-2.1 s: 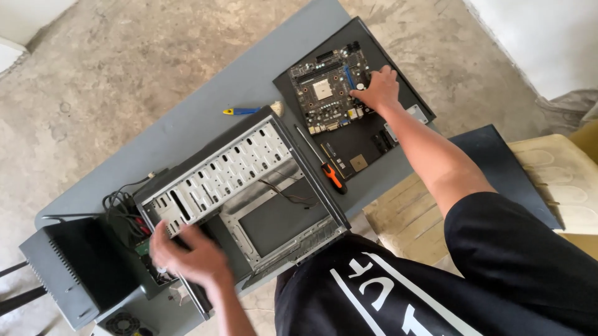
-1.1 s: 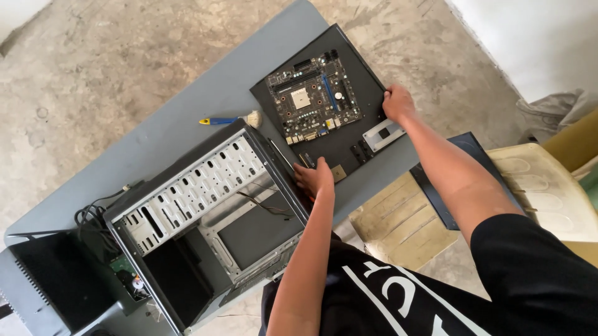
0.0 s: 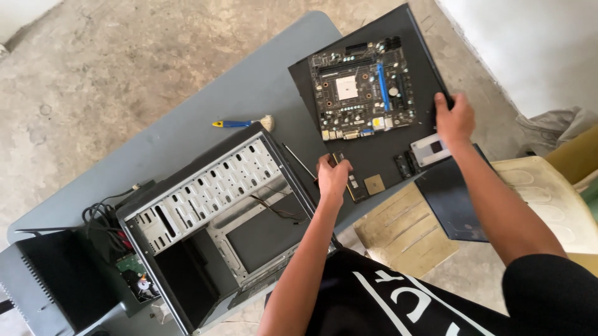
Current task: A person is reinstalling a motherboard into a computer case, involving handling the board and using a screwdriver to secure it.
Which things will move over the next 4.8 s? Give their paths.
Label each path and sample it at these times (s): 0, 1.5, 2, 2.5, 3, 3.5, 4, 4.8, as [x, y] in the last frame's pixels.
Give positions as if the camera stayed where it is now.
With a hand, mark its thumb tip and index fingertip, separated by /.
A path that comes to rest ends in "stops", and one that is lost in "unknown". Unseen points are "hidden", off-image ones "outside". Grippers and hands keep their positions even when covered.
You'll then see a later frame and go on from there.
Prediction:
motherboard: [362, 90] [218, 216] [214, 211] [208, 203] stops
black vented case side panel: [374, 105] [238, 220] [233, 218] [238, 213] [228, 211] stops
silver metal CPU backplate: [434, 148] [303, 222] [303, 220] [308, 213] [308, 213] [298, 207] [303, 199] [272, 183]
black plastic cooler bracket: [411, 162] [327, 221] [328, 215] [320, 208] stops
left hand: [349, 169]/[333, 158] [235, 322]/[242, 318] [226, 334]/[236, 310] [248, 313]/[244, 305] [217, 314]/[220, 312] [171, 300]/[169, 299] [182, 289]/[158, 278] [169, 297]/[146, 282]
right hand: [437, 94]/[449, 101] [276, 164]/[289, 153] [273, 163]/[284, 153] [281, 173]/[284, 160] [303, 191]/[305, 183] [298, 209]/[304, 176] [298, 211]/[312, 179] [267, 180]/[273, 182]

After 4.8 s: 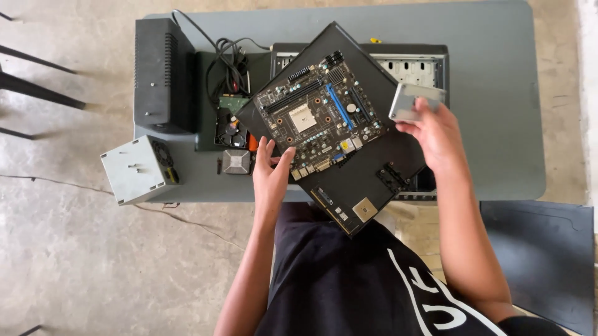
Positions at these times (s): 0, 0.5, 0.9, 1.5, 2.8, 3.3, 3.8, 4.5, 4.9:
motherboard: [320, 115] [320, 119] [313, 120] [347, 140] [354, 143] [358, 140] stops
silver metal CPU backplate: [417, 104] [367, 84] [382, 79] hidden hidden hidden hidden hidden hidden
left hand: [291, 150]/[262, 138] [288, 132]/[272, 128] [273, 124]/[272, 115] [268, 139]/[272, 126] [279, 143]/[288, 128] [282, 140]/[290, 126] [285, 138]/[283, 120] stops
right hand: [419, 96]/[417, 103] [369, 81]/[371, 93] [387, 77]/[393, 79] [408, 114]/[389, 118] [396, 137]/[383, 138] [393, 142]/[379, 142] [391, 145]/[377, 145] stops

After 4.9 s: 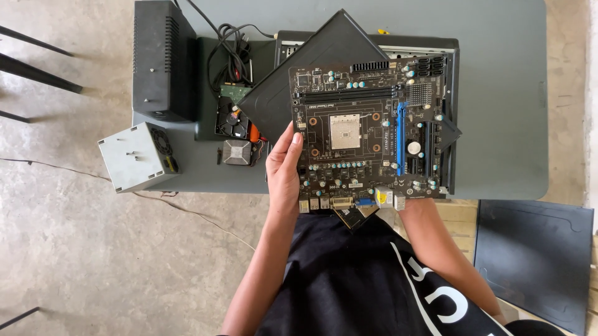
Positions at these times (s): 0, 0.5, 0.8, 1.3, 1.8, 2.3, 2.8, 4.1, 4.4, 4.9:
motherboard: [367, 133] [363, 135] [361, 133] [363, 132] [353, 132] [255, 126] [292, 127] [384, 160] [388, 158] [384, 153]
black plastic cooler bracket: [401, 177] [401, 177] [401, 177] [401, 177] [401, 177] [401, 177] [406, 172] [346, 155] stops
left hand: [299, 138]/[295, 119] [298, 138]/[293, 117] [295, 136]/[290, 116] [294, 132]/[298, 118] [279, 123]/[285, 130] [187, 144]/[213, 138] [218, 139]/[249, 139] [317, 150]/[344, 148] [314, 149]/[343, 147] [313, 145]/[343, 142]
right hand: [403, 148]/[388, 145] [406, 149]/[391, 146] [406, 149]/[391, 145] [394, 121]/[377, 118] [402, 120]/[384, 117] [427, 157]/[426, 153] [408, 174]/[409, 167] [357, 152]/[340, 153] [345, 157]/[332, 136] [352, 169]/[336, 134]

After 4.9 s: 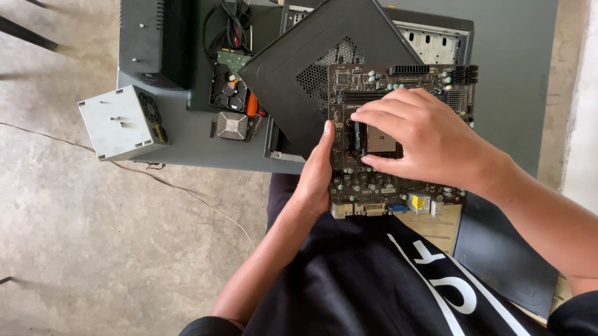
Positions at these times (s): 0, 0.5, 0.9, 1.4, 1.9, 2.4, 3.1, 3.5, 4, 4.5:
motherboard: [400, 140] [399, 141] [397, 139] [396, 141] [396, 141] [300, 131] [169, 107] [75, 141] [100, 147] [196, 117]
black plastic cooler bracket: [357, 138] [358, 139] [356, 139] [356, 136] [352, 133] [259, 138] [133, 149] [44, 204] [70, 203] [160, 155]
left hand: [326, 126]/[355, 125] [328, 127]/[356, 127] [332, 127]/[358, 129] [357, 144]/[357, 148] [358, 146]/[360, 150] [262, 143]/[254, 150] [133, 155]/[142, 132] [40, 210]/[39, 175] [65, 209]/[64, 179] [159, 156]/[165, 134]
right hand: [368, 156]/[355, 116] [369, 157]/[356, 121] [367, 152]/[354, 120] [367, 157]/[350, 124] [398, 137]/[399, 88] [429, 134]/[435, 123] [429, 143]/[432, 134] [414, 138]/[415, 129] [551, 106]/[541, 105] [470, 127]/[465, 130]

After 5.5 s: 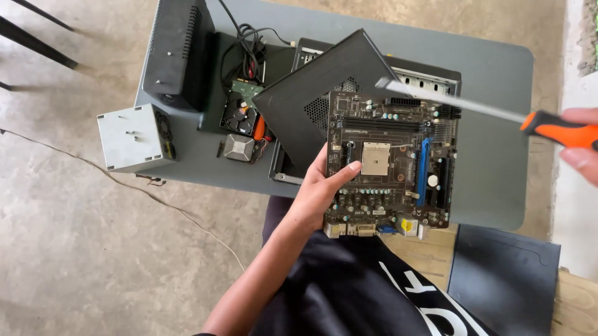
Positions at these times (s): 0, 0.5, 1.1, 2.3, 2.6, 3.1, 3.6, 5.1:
motherboard: [391, 164] [390, 161] [391, 161] [388, 155] [386, 155] [389, 154] [381, 149] [388, 145]
black plastic cooler bracket: [349, 155] [358, 154] [358, 154] [361, 151] [364, 149] [368, 148] [357, 143] [365, 138]
orange and black screwdriver: [523, 119] [490, 155] [486, 158] [498, 153] [502, 152] [503, 160] [491, 163] [496, 145]
left hand: [356, 168]/[356, 144] [363, 167]/[365, 148] [364, 167]/[366, 149] [367, 162]/[370, 165] [369, 160]/[373, 160] [374, 160]/[377, 159] [363, 156]/[363, 159] [371, 149]/[368, 152]
right hand: [568, 158]/[559, 118] [539, 184]/[532, 141] [535, 184]/[523, 145] [565, 175]/[568, 123] [595, 144]/[585, 142] [569, 170]/[581, 151] [543, 197]/[568, 157] [551, 170]/[557, 137]

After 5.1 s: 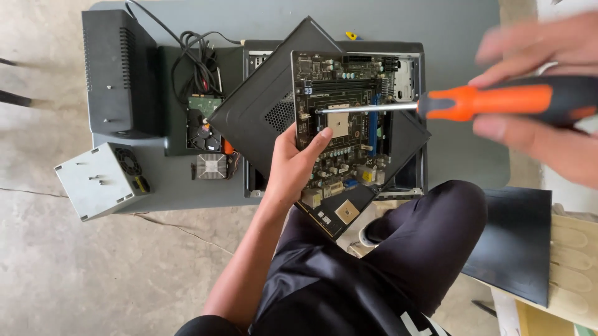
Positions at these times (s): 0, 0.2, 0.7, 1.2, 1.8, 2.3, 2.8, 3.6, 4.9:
motherboard: [344, 124] [344, 124] [338, 131] [324, 144] [324, 150] [327, 146] [328, 139] [333, 140] [323, 132]
black plastic cooler bracket: [320, 122] [317, 122] [316, 127] [300, 143] [299, 150] [303, 144] [305, 140] [310, 139] [302, 144]
orange and black screwdriver: [439, 105] [446, 97] [442, 114] [440, 137] [436, 164] [436, 144] [446, 120] [447, 141] [451, 155]
left hand: [327, 133]/[327, 135] [324, 132]/[325, 135] [323, 137]/[323, 141] [310, 156]/[311, 155] [307, 163]/[307, 165] [312, 156]/[311, 160] [314, 153]/[312, 154] [320, 152]/[318, 154] [314, 157]/[310, 158]
right hand: [496, 119]/[495, 84] [492, 105]/[529, 6] [488, 111]/[518, 78] [492, 166]/[549, 72] [504, 186]/[549, 100] [550, 167]/[516, 101] [517, 101]/[525, 68] [520, 149]/[516, 113] [491, 191]/[505, 130]

